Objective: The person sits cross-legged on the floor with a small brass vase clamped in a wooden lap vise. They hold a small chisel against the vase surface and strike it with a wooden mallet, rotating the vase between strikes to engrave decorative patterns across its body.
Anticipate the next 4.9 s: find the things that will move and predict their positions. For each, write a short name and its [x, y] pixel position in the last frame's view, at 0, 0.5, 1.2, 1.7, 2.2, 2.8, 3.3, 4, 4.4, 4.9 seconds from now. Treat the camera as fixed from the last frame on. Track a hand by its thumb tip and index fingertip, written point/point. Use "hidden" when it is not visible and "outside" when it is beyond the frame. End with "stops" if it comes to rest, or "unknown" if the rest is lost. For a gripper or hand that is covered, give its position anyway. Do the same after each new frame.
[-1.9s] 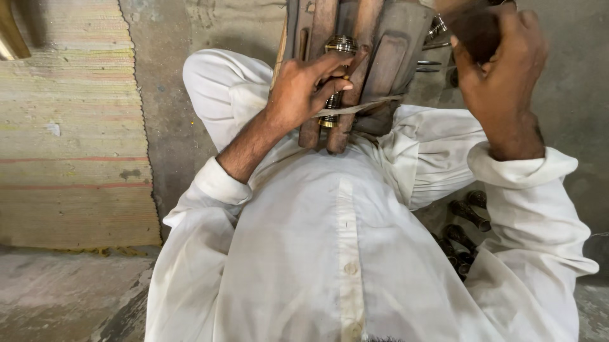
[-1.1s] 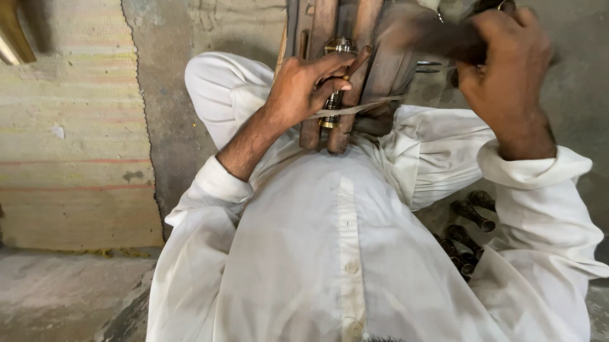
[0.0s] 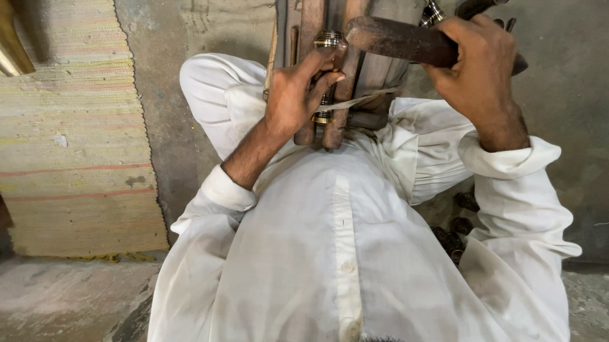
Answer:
small engraving chisel: [339, 60] [337, 66] [340, 63] [285, 43] [272, 54] [331, 36] [360, 48] [369, 51] stops
dark wooden mallet stick: [433, 47] [456, 36] [451, 21] [407, 34] [347, 25] [420, 33] [423, 43] [459, 44] [460, 51] [463, 51]
left hand: [339, 75]/[332, 49] [337, 77]/[331, 58] [339, 75]/[333, 53] [300, 55]/[286, 36] [284, 65]/[273, 44] [334, 57]/[331, 25] [356, 62]/[363, 31] [358, 69]/[370, 39] stops
right hand: [427, 56]/[436, 40] [459, 31]/[450, 20] [465, 38]/[462, 20] [393, 53]/[407, 27] [318, 50]/[349, 26] [394, 56]/[398, 42] [405, 69]/[414, 55] [446, 60]/[465, 44] [442, 64]/[459, 53] [448, 69]/[460, 56]

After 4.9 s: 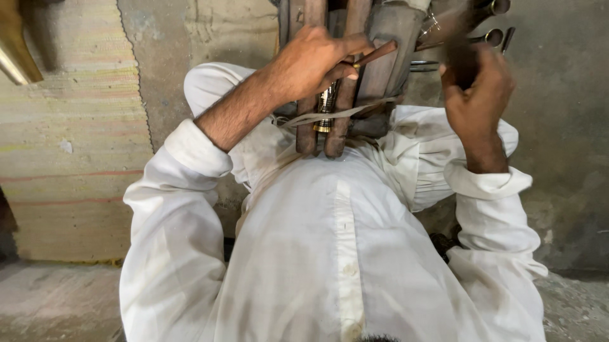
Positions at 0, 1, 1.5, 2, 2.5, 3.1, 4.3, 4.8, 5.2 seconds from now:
small engraving chisel: [367, 58] [367, 57] [368, 58] [362, 50] [362, 55] [359, 52] [349, 39] [331, 32] [333, 34]
dark wooden mallet stick: [461, 55] [451, 60] [454, 58] [448, 61] [456, 54] [462, 41] [444, 25] [450, 13] outside
left hand: [358, 73]/[369, 47] [354, 74]/[365, 48] [355, 74]/[367, 48] [353, 70]/[362, 39] [351, 72]/[364, 40] [352, 71]/[358, 41] [346, 59]/[348, 24] [333, 50]/[327, 19] [334, 54]/[327, 21]
right hand: [446, 73]/[458, 61] [451, 82]/[462, 63] [454, 79]/[462, 66] [436, 82]/[453, 69] [461, 68]/[468, 50] [468, 54]/[472, 35] [429, 43]/[452, 25] [437, 35]/[453, 13] [443, 8]/outside

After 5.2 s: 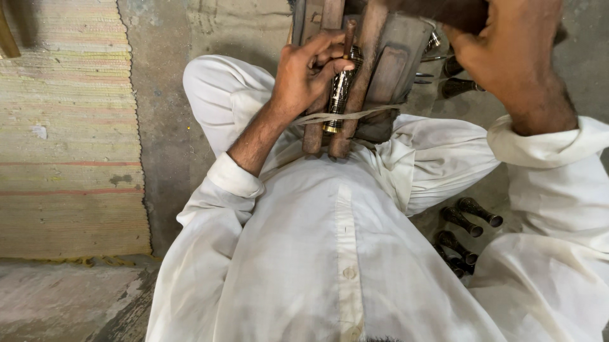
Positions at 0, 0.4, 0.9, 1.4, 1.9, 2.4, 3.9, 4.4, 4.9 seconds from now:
small engraving chisel: [348, 45] [349, 41] [347, 42] [346, 42] [355, 51] [355, 47] [367, 62] stops
dark wooden mallet stick: [466, 11] [478, 6] [467, 8] [476, 3] [477, 16] [485, 15] [473, 48] [478, 45] [483, 51]
left hand: [346, 63]/[344, 31] [350, 60]/[346, 27] [347, 59]/[343, 29] [346, 62]/[344, 30] [351, 72]/[350, 43] [352, 68]/[353, 35] [357, 81]/[366, 50] [359, 80]/[366, 52] [361, 78]/[369, 49]
right hand: [456, 32]/[464, 11] [486, 24]/[494, 12] [480, 27]/[491, 20] [495, 20]/[497, 10] [480, 39]/[487, 21] [492, 31]/[498, 17] [475, 61]/[479, 45] [485, 64]/[485, 49] [485, 62]/[487, 47]

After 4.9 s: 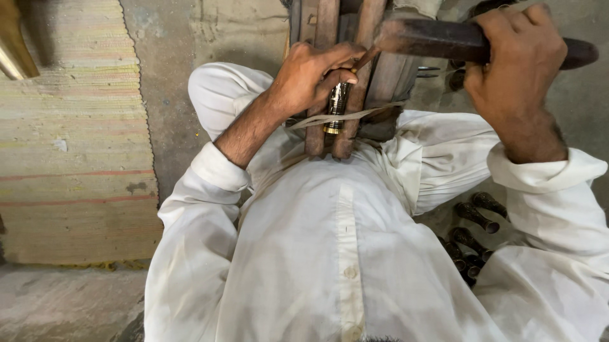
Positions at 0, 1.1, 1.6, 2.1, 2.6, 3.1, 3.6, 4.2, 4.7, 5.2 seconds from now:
small engraving chisel: [362, 63] [361, 78] [359, 77] [359, 76] [356, 77] [349, 80] [364, 65] stops
dark wooden mallet stick: [481, 44] [471, 64] [478, 67] [479, 42] [479, 59] [475, 62] [458, 61] [463, 55] [466, 51] [481, 45]
left hand: [356, 77]/[362, 48] [352, 90]/[362, 67] [348, 86]/[359, 64] [345, 84]/[359, 62] [337, 81]/[357, 61] [336, 80]/[351, 67] [357, 82]/[364, 56] stops
right hand: [483, 54]/[484, 39] [476, 76]/[477, 60] [494, 75]/[484, 55] [474, 59]/[474, 43] [479, 67]/[480, 49] [493, 73]/[485, 57] [453, 73]/[462, 56] [474, 70]/[471, 56] [462, 61]/[471, 50] [460, 63]/[471, 51]

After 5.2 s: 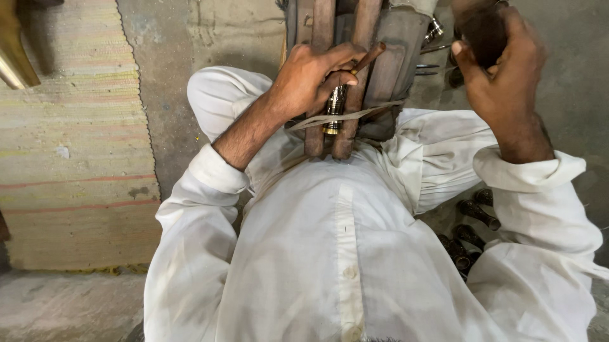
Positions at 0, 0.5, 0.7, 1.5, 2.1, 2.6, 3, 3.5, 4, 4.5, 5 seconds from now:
small engraving chisel: [364, 63] [362, 66] [357, 57] [365, 67] [358, 55] [367, 68] [367, 68] [367, 71] [348, 66] stops
dark wooden mallet stick: [483, 33] [478, 55] [475, 58] [470, 61] [447, 68] [455, 54] [458, 69] [461, 70] [436, 72] [461, 46] [458, 35]
left hand: [355, 79]/[363, 50] [355, 84]/[361, 55] [355, 78]/[359, 47] [359, 83]/[366, 58] [353, 75]/[354, 44] [360, 84]/[368, 57] [359, 85]/[365, 58] [359, 85]/[368, 56] [347, 86]/[346, 57] stops
right hand: [463, 53]/[473, 40] [482, 68]/[481, 52] [475, 73]/[476, 59] [474, 76]/[475, 60] [439, 88]/[452, 74] [447, 70]/[460, 56] [466, 79]/[469, 61] [468, 86]/[470, 68] [428, 89]/[441, 72] [463, 54]/[457, 30] [455, 55]/[456, 34]

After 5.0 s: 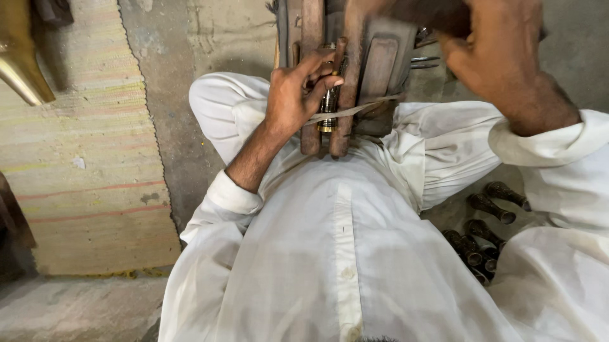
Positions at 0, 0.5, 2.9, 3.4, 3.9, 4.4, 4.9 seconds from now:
small engraving chisel: [338, 60] [338, 61] [323, 61] [326, 59] [326, 61] [351, 63] [352, 65]
dark wooden mallet stick: [452, 15] [450, 17] [418, 5] outside outside [426, 29] [445, 30]
left hand: [339, 80]/[332, 51] [339, 81]/[332, 53] [330, 78]/[317, 53] [332, 79]/[320, 53] [333, 80]/[322, 56] [346, 83]/[344, 56] [348, 84]/[347, 60]
right hand: [451, 37]/[449, 15] [455, 32]/[452, 11] [418, 21]/outside [397, 15]/outside [420, 13]/outside [423, 47]/[435, 33] [446, 52]/[447, 32]

